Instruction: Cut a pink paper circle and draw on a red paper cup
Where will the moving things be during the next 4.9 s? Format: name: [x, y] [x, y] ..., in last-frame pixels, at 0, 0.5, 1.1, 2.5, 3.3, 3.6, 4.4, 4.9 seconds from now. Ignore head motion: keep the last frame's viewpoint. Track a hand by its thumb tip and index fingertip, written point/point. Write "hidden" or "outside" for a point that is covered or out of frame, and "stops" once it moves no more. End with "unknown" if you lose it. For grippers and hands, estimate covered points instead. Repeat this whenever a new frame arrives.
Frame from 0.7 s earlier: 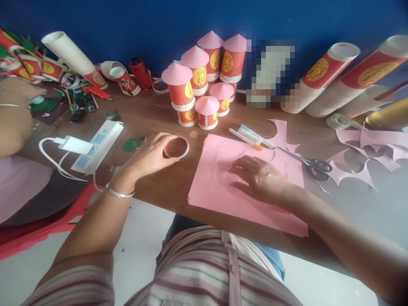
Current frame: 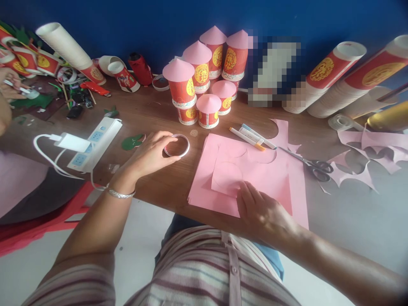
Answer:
thin white tape roll: [176, 146] [176, 146] [177, 146] [230, 175] stops
left hand: [179, 156]/[179, 140] [180, 155]/[179, 140] [180, 156]/[179, 137] [218, 187]/[234, 158] [210, 185]/[225, 156] [209, 185]/[224, 156] [208, 181]/[223, 155] [228, 187]/[237, 161]
right hand: [248, 199]/[239, 192] [253, 202]/[244, 200] [249, 201]/[240, 194] [253, 194]/[251, 191] [230, 187]/[229, 159] [230, 187]/[229, 160] [250, 173]/[252, 148] [269, 163]/[264, 154]

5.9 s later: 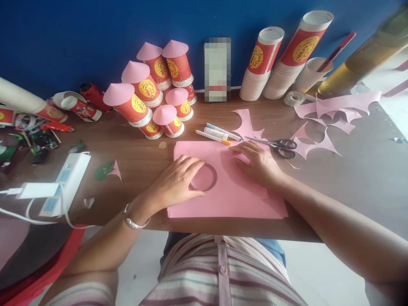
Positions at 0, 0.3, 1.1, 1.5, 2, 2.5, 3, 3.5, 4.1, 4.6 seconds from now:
left hand: [204, 191]/[208, 165] [205, 193]/[208, 160] [195, 190]/[196, 159] [166, 173]/[170, 165] stops
right hand: [236, 158]/[228, 152] [229, 166]/[222, 152] [206, 187]/[201, 164] [206, 186]/[201, 164] [206, 186]/[204, 163] [204, 188]/[202, 161] [209, 187]/[202, 156] [207, 188]/[201, 158] [208, 187]/[202, 164] [204, 193]/[198, 160]

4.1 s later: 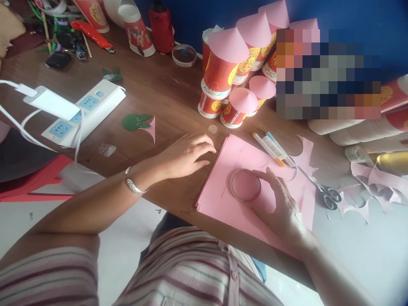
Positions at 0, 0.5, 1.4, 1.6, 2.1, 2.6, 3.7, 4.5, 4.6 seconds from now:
left hand: [207, 161]/[213, 153] [207, 161]/[213, 153] [208, 161]/[214, 153] [207, 160]/[214, 153] [217, 159]/[222, 149] [240, 201]/[268, 174] [242, 200]/[262, 179] [239, 202]/[263, 180] [239, 202]/[263, 180]
right hand: [248, 198]/[257, 173] [242, 201]/[259, 167] [241, 200]/[254, 169] [247, 201]/[263, 170] [289, 194]/[277, 184] [287, 193]/[273, 187] [284, 195]/[273, 189] [288, 196]/[275, 189] [288, 196]/[274, 189]

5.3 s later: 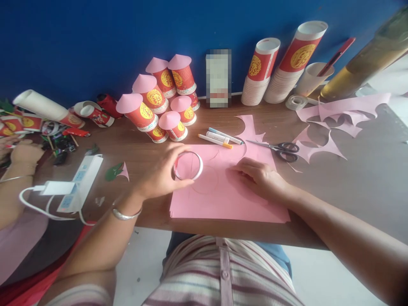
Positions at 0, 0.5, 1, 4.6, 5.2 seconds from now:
thin white tape roll: [188, 167] [150, 161] [152, 163] [141, 160] [141, 160]
pink paper sheet with traced circle: [228, 175] [228, 175] [229, 173] [197, 151] hidden
black-handled scissors: [279, 149] [279, 149] [279, 149] [232, 169] [235, 168]
left hand: [191, 177]/[192, 149] [155, 167]/[149, 150] [168, 164]/[168, 152] [211, 164]/[225, 180] unknown
right hand: [240, 173]/[232, 174] [238, 174]/[230, 172] [240, 168]/[234, 166] [233, 180]/[225, 178] [235, 177]/[227, 178]

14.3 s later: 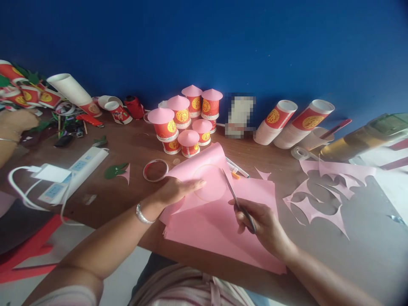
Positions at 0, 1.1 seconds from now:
left hand: [203, 184]/[202, 183] [206, 181]/[216, 164]

